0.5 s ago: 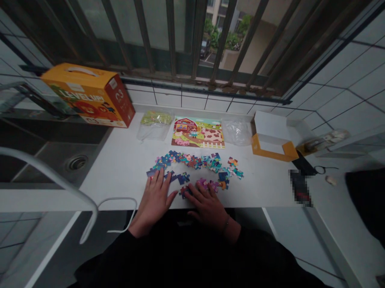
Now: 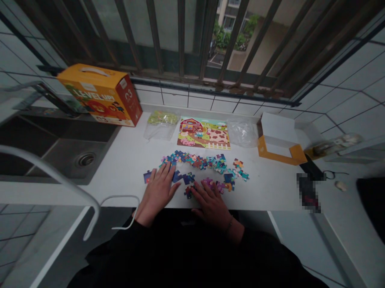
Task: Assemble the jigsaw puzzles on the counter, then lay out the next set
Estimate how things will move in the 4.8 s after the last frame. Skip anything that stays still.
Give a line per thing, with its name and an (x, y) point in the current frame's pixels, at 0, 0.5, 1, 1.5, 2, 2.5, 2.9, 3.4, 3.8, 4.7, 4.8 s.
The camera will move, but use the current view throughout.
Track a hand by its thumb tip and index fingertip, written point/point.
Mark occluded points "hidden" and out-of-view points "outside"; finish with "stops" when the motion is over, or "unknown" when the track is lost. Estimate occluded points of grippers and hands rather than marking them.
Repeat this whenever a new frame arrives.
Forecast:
dark blue puzzle piece with red patch: (147, 177) (128, 184) (127, 179) stops
dark teal and red puzzle piece: (189, 193) (189, 193) (189, 193) (189, 193) (189, 193) (189, 193) (189, 193) hidden hidden (191, 202) (191, 201)
reddish brown puzzle piece: hidden hidden hidden hidden hidden hidden hidden (191, 165) (181, 160) (174, 148) (174, 148)
left hand: (177, 183)/(173, 167) (165, 177)/(158, 164) (169, 178)/(169, 167) (171, 178)/(169, 167) (182, 171)/(181, 158) (180, 166)/(175, 152) (189, 178)/(192, 165) (174, 179)/(173, 168) (173, 185)/(173, 174) (185, 173)/(189, 163) (183, 174)/(187, 163)
right hand: (193, 209)/(191, 190) (194, 207)/(192, 189) (194, 207)/(192, 188) (194, 207)/(192, 188) (194, 207)/(192, 188) (193, 208)/(192, 189) (194, 208)/(192, 189) (189, 190)/(190, 172) (180, 183)/(181, 165) (185, 191)/(184, 173) (187, 189)/(186, 171)

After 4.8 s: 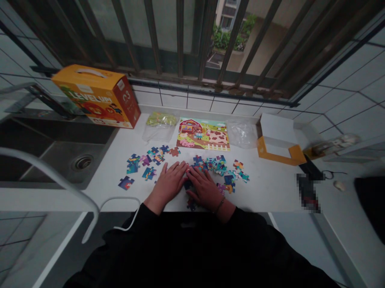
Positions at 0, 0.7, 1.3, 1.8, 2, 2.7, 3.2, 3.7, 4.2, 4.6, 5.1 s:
dark teal and red puzzle piece: (192, 204) (179, 186) stops
left hand: (184, 176)/(188, 165) (185, 181)/(189, 169) (193, 207)/(200, 198) (184, 197)/(188, 188) (181, 192)/(184, 182) (193, 187)/(195, 179) (200, 197)/(208, 188) (199, 194)/(202, 185) (214, 192)/(220, 179) (211, 195)/(215, 187) (206, 191)/(206, 191)
right hand: (187, 191)/(186, 173) (190, 184)/(191, 168) (196, 174)/(194, 162) (194, 189)/(194, 177) (200, 185)/(202, 170) (204, 202)/(200, 185) (206, 199)/(205, 183) (213, 200)/(214, 185) (222, 193)/(224, 179) (212, 184)/(211, 170) (200, 178)/(198, 166)

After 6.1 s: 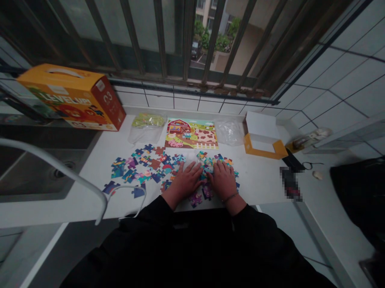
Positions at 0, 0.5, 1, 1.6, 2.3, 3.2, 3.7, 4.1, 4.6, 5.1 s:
pink puzzle piece: (195, 199) (195, 199) (195, 199) (198, 198) (207, 189) (187, 182) (186, 181) (186, 186) stops
teal, white and purple puzzle piece: hidden hidden hidden hidden hidden hidden (217, 180) (216, 179) (217, 187) (201, 200)
left hand: (203, 181)/(204, 170) (197, 180)/(199, 170) (192, 178)/(193, 169) (197, 189)/(202, 181) (201, 200)/(210, 192) (194, 204)/(199, 197) (192, 200)/(197, 190) (191, 202)/(189, 202) (190, 201)/(192, 196) (195, 212)/(199, 204)
right hand: (208, 173)/(214, 164) (200, 179)/(199, 167) (207, 179)/(207, 168) (207, 188)/(208, 173) (228, 190)/(232, 176) (217, 190)/(219, 176) (224, 189)/(222, 181) (214, 183)/(221, 180) (225, 192)/(220, 183) (208, 198)/(200, 191)

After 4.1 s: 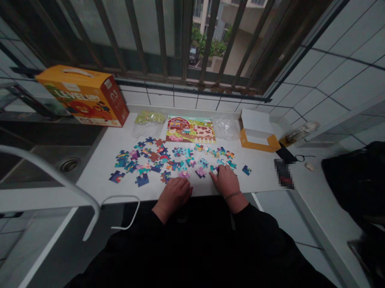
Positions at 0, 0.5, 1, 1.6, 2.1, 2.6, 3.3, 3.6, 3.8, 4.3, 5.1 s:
teal, white and purple puzzle piece: (214, 170) (215, 176) (200, 187) (199, 185) (199, 185) (199, 185) (200, 187) stops
teal multicolored puzzle piece: hidden (231, 165) (231, 165) hidden hidden (233, 163) (210, 174) (202, 176) (201, 176) (199, 180) (196, 181)
left hand: (190, 189)/(189, 189) (189, 188)/(191, 183) (194, 198)/(198, 191) (192, 193)/(196, 189) (196, 189)/(199, 183) (195, 188)/(198, 183) (196, 191)/(198, 187) (196, 192)/(197, 190) (196, 192)/(197, 191) (194, 190)/(197, 184) (190, 190)/(196, 187)
right hand: (212, 173)/(218, 170) (222, 180)/(217, 173) (206, 185)/(198, 179) (220, 167)/(225, 164) (225, 170)/(222, 163) (232, 165)/(233, 163) (214, 174)/(215, 171) (206, 175)/(205, 172) (204, 176)/(204, 172) (197, 175)/(195, 171) (204, 194)/(203, 189)

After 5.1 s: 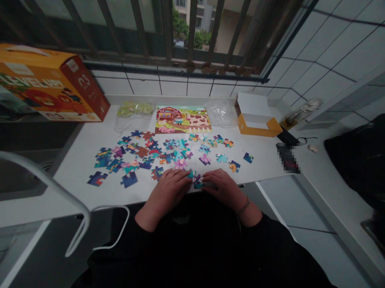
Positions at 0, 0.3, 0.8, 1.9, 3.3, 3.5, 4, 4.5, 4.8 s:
teal, white and purple puzzle piece: (199, 182) (204, 179) (206, 177) (206, 177) (206, 178) (209, 177) (199, 184) stops
light turquoise puzzle piece: (222, 158) (222, 158) (222, 158) (218, 164) (199, 172) (199, 172) stops
left hand: (187, 186)/(193, 182) (185, 186)/(190, 183) (186, 180)/(188, 176) (187, 179)/(189, 172) (189, 184)/(193, 178) (189, 185)/(194, 176) (188, 182)/(195, 176) stops
right hand: (203, 189)/(201, 183) (208, 186)/(206, 181) (214, 176)/(212, 174) (217, 169)/(214, 160) (211, 182)/(208, 173) (213, 182)/(210, 175) (205, 190)/(201, 185) (205, 186)/(200, 181) (204, 186)/(199, 182)

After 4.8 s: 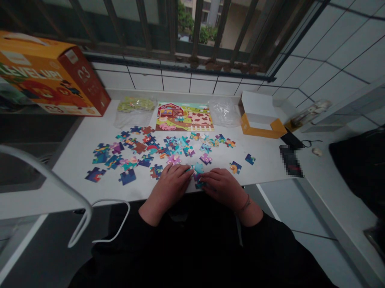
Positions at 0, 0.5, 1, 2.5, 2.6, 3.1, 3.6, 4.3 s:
purple and pink puzzle piece: (206, 159) (206, 159) (213, 162) hidden hidden (217, 159) stops
teal and cream puzzle piece: (214, 142) (214, 142) (214, 142) (214, 149) (211, 169) (207, 178) (208, 179) (210, 180)
left hand: (187, 180)/(194, 173) (196, 186)/(200, 180) stops
right hand: (204, 187)/(199, 182) (208, 170)/(205, 167) (218, 165)/(212, 160) (211, 156)/(210, 146) (214, 175)/(208, 165) (214, 184)/(206, 182) (215, 185)/(207, 178) (250, 163)/(250, 157)

